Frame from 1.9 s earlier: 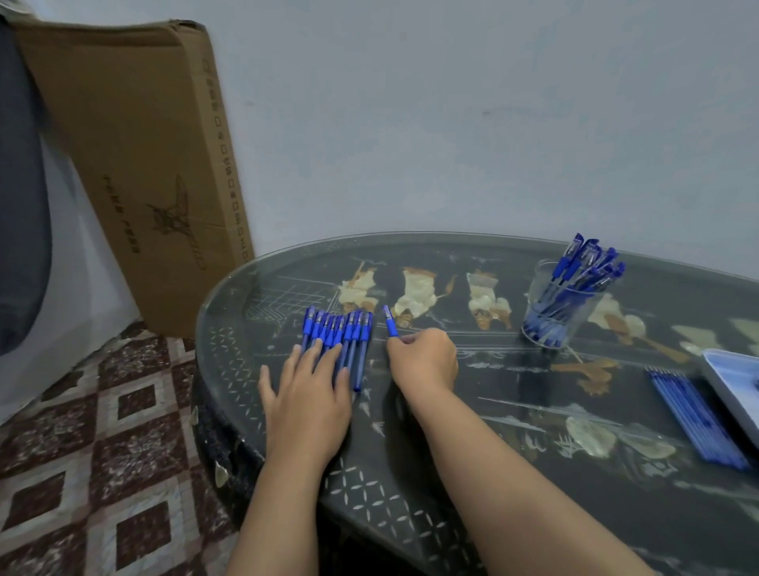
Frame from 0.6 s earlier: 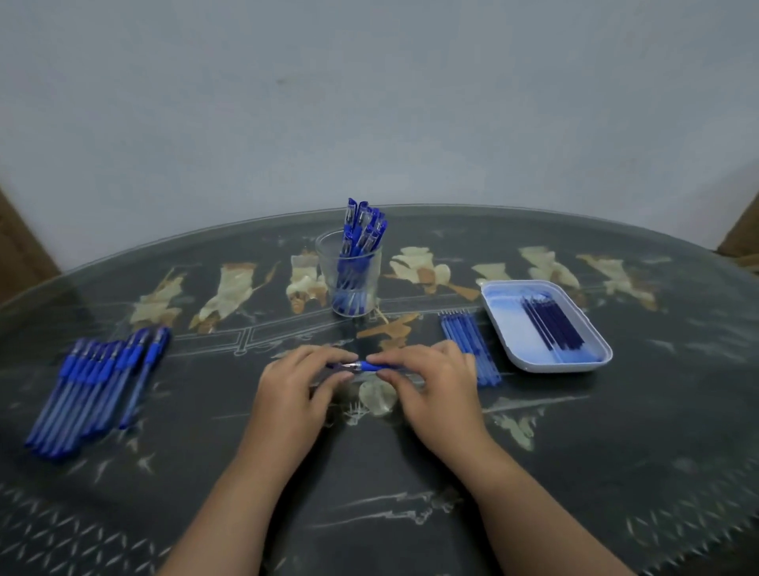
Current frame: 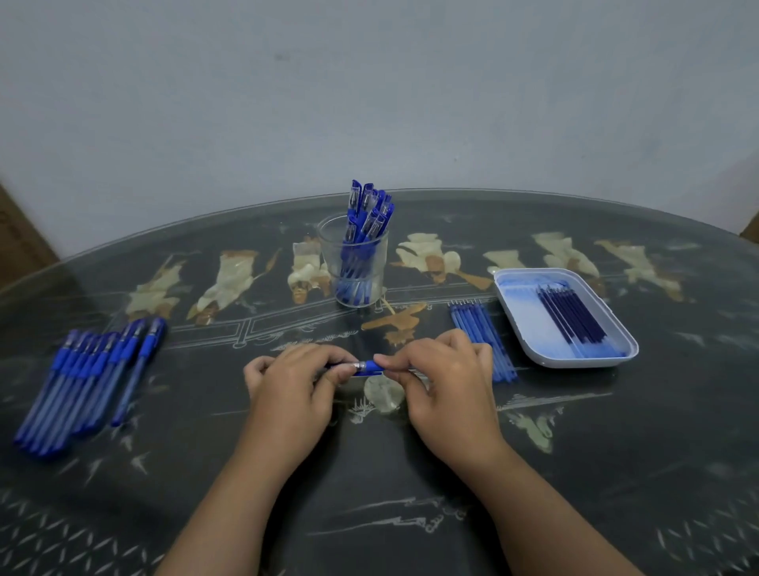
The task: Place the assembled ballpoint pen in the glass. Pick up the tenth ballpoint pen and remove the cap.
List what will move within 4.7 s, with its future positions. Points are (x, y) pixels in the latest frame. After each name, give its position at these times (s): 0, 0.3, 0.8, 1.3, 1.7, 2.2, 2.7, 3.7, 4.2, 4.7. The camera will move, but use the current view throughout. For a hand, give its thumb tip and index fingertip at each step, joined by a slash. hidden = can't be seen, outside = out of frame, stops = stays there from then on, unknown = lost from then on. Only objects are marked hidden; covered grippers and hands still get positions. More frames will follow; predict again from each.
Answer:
blue ballpoint pen: (387, 368) (396, 356) (389, 359) (383, 361) (382, 362) (383, 361) (390, 357) (385, 361) (382, 371) (386, 371)
clear and blue pen cap: (349, 368) (326, 356) (319, 372) stops
small silver pen tip cone: hidden (365, 354) (359, 360) (353, 363) (349, 362) (347, 362) (308, 345) hidden hidden hidden
pale blue ink cartridge: hidden hidden hidden hidden hidden hidden hidden hidden (417, 321) (433, 304)
left hand: (348, 366)/(358, 372) (320, 350)/(334, 358) (350, 373)/(348, 351) (355, 363)/(353, 365) (357, 363)/(355, 350) (357, 372)/(354, 339) (311, 356)/(314, 335) (392, 392)/(373, 352) (382, 390)/(385, 358) (383, 389)/(389, 357)
right hand: (386, 374)/(377, 369) (395, 364)/(391, 366) (386, 371)/(384, 362) (383, 369)/(378, 365) (383, 370)/(378, 364) (384, 370)/(378, 363) (388, 366)/(384, 362) (385, 347)/(389, 330) (438, 306)/(433, 295) (439, 311)/(451, 285)

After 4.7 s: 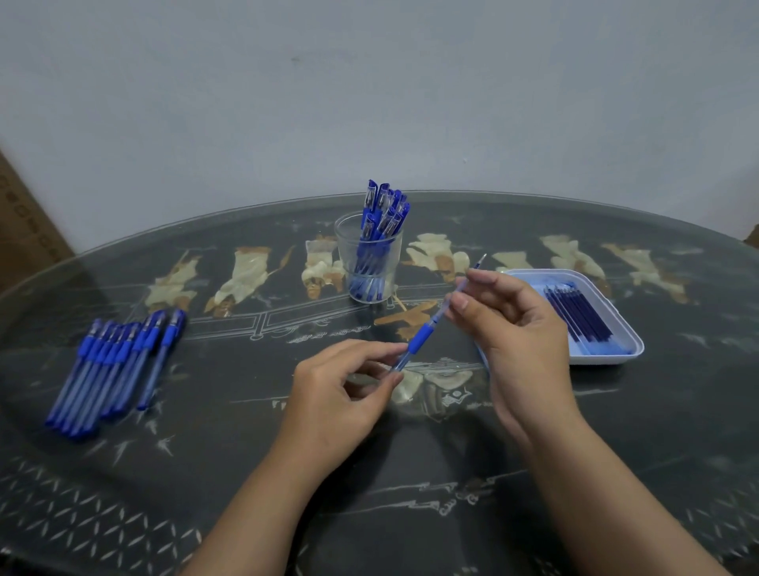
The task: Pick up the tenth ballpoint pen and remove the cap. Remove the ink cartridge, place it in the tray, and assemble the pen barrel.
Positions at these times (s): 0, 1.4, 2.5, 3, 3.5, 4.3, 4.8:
blue ballpoint pen: (402, 362) (365, 338) (371, 340) (391, 335) (402, 342) (418, 352) (416, 352)
pale blue ink cartridge: (452, 297) (478, 337) (476, 337) (476, 337) (476, 337) hidden hidden
dark blue ink cartridge: hidden hidden hidden hidden (555, 316) (497, 255) (500, 246)
left hand: (399, 379)/(406, 348) (368, 357)/(368, 325) (373, 358)/(371, 326) (393, 352)/(393, 322) (404, 362)/(400, 330) (413, 368)/(418, 338) (412, 369)/(419, 339)
right hand: (454, 305)/(466, 280) (475, 320)/(466, 302) (505, 306)/(506, 299) (571, 341)/(559, 322) (580, 342)/(570, 325) (472, 280)/(472, 258) (477, 279)/(477, 259)

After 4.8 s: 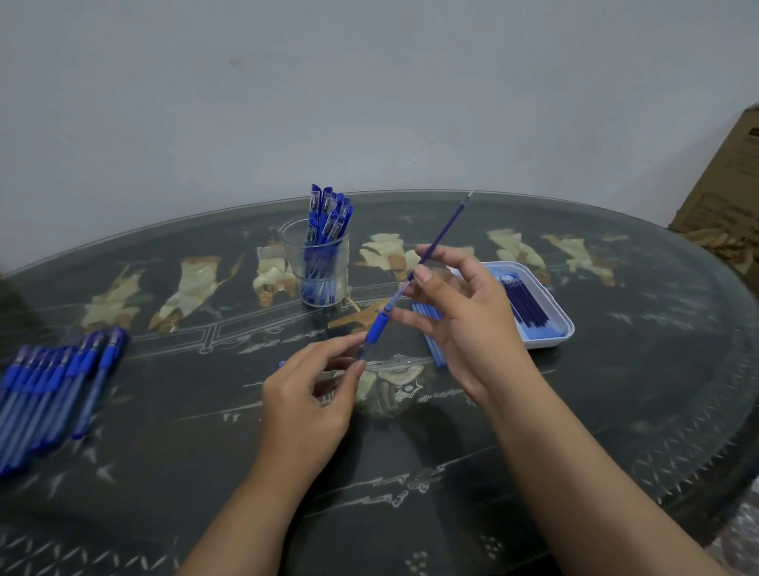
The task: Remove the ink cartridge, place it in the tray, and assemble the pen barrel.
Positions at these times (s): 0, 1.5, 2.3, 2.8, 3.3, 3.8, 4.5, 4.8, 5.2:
blue ballpoint pen: (363, 352) (211, 354) (269, 358) (265, 356) (267, 357) (269, 357) (264, 356) (257, 351) (269, 354)
clear and blue pen cap: (282, 369) (282, 369) (282, 369) (282, 369) (282, 369) (282, 369) (282, 369) (302, 363) (317, 279)
small silver pen tip cone: hidden (282, 380) (300, 319) (287, 314) (285, 314) (288, 316) (283, 311) (272, 299) (292, 308)
left hand: (360, 369)/(365, 339) (213, 369)/(205, 342) (259, 372)/(275, 344) (259, 371)/(269, 344) (260, 371)/(270, 343) (262, 372)/(272, 343) (258, 371)/(266, 341) (252, 369)/(256, 330) (261, 374)/(272, 328)
right hand: (415, 277)/(413, 258) (278, 382)/(277, 378) (312, 313)/(303, 276) (285, 320)/(282, 291) (282, 304)/(298, 308) (273, 314)/(296, 315) (288, 303)/(287, 305) (304, 370)/(295, 338) (314, 285)/(318, 261)

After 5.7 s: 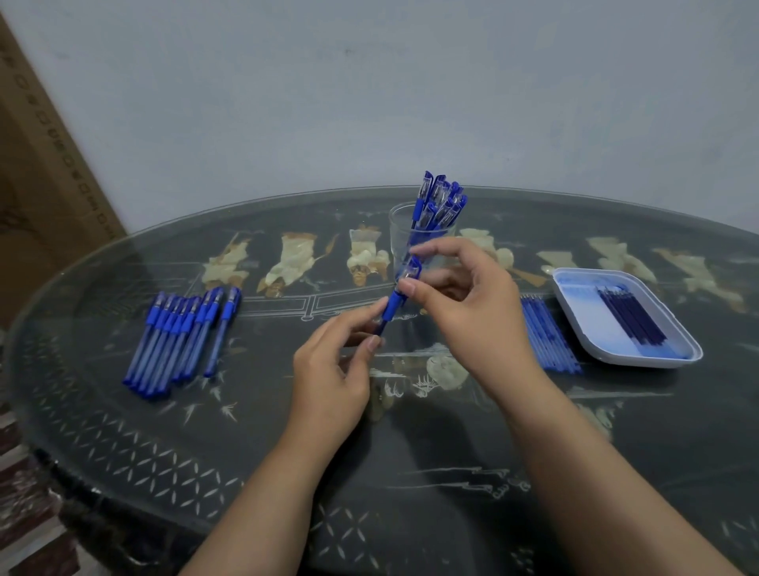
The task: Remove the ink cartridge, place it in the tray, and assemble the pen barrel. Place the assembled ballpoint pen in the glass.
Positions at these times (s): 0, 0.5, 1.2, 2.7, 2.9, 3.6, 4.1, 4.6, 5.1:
blue ballpoint pen: (382, 325) (376, 324) (449, 171) hidden hidden hidden hidden hidden hidden
blue ballpoint pen: (222, 334) (222, 334) (222, 334) (222, 334) (222, 334) (251, 325) (439, 344) (500, 349) (496, 345)
clear and blue pen cap: (410, 272) (400, 269) (499, 122) hidden hidden hidden hidden hidden hidden
clear and blue pen cap: (234, 297) (234, 297) (234, 297) (234, 297) (234, 297) (245, 290) (386, 320) (444, 348) (444, 345)
left hand: (371, 346)/(385, 304) (368, 343)/(381, 305) (336, 345)/(321, 320) (189, 353)/(177, 331) (179, 357)/(171, 330) (178, 356)/(170, 329) (334, 336)/(326, 290) (447, 363)/(460, 345) (448, 357)/(460, 339)
right hand: (399, 287)/(408, 258) (391, 284)/(400, 269) (488, 132)/(510, 107) (292, 329)/(294, 343) (236, 330)/(242, 340) (257, 337)/(257, 343) (454, 359)/(448, 353) (504, 352)/(494, 336) (488, 344)/(478, 329)

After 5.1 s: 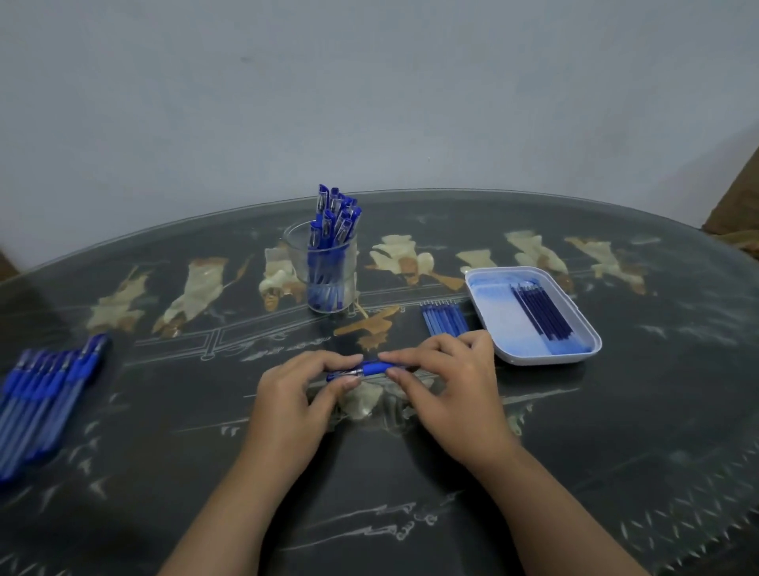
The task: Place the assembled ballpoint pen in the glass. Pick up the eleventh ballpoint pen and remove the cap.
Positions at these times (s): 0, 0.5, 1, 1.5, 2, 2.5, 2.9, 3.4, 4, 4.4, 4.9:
blue ballpoint pen: (398, 366) (408, 361) (407, 358) (398, 364) (397, 364) (393, 364) (395, 362) (394, 361) (401, 358) (403, 358) (404, 350)
clear and blue pen cap: (344, 374) (342, 369) (324, 370) (318, 375) stops
small silver pen tip cone: hidden hidden (365, 360) (358, 367) (355, 366) (351, 366) (352, 363) (346, 362) (318, 346) (297, 382) (304, 378)
left hand: (353, 385)/(360, 365) (326, 360)/(344, 363) (340, 375)/(342, 366) (356, 373)/(358, 350) (345, 371)/(348, 387) (340, 360)/(346, 391) (357, 361)/(354, 337) (351, 362)/(352, 345) (314, 355)/(323, 340) (296, 391)/(302, 363) (306, 386)/(309, 361)
right hand: (386, 368)/(380, 351) (401, 360)/(397, 349) (397, 365)/(393, 350) (391, 370)/(386, 353) (392, 366)/(387, 349) (389, 367)/(384, 351) (392, 365)/(384, 347) (392, 365)/(385, 346) (397, 362)/(390, 345) (397, 363)/(390, 346) (401, 353)/(396, 337)

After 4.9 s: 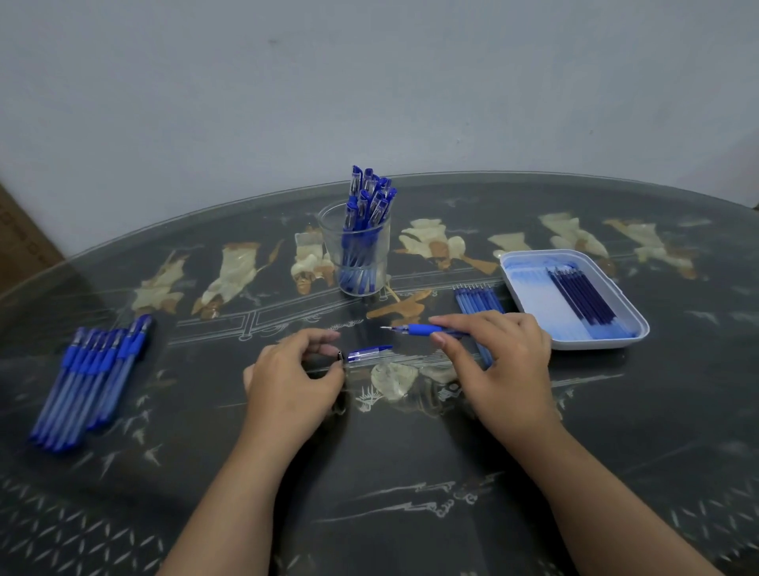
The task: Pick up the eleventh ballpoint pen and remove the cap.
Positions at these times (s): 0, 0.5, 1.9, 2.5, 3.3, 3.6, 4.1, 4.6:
blue ballpoint pen: (442, 331) (433, 350) (401, 344) (396, 340) (397, 340) (398, 339) (427, 330) (431, 338)
pale blue ink cartridge: hidden hidden (526, 209) (470, 330) stops
left hand: (342, 365)/(346, 341) (444, 388)/(416, 348) (399, 372)/(400, 345) (397, 369)/(395, 342) (398, 370)/(397, 341) (398, 369)/(399, 342) (428, 360)/(427, 336) (434, 367)/(431, 343)
right hand: (440, 334)/(433, 319) (424, 336)/(432, 330) (532, 198)/(549, 173) (455, 311)/(458, 297) (449, 309)/(453, 294) (481, 301)/(479, 289) (593, 320)/(578, 305) (592, 316)/(587, 325)

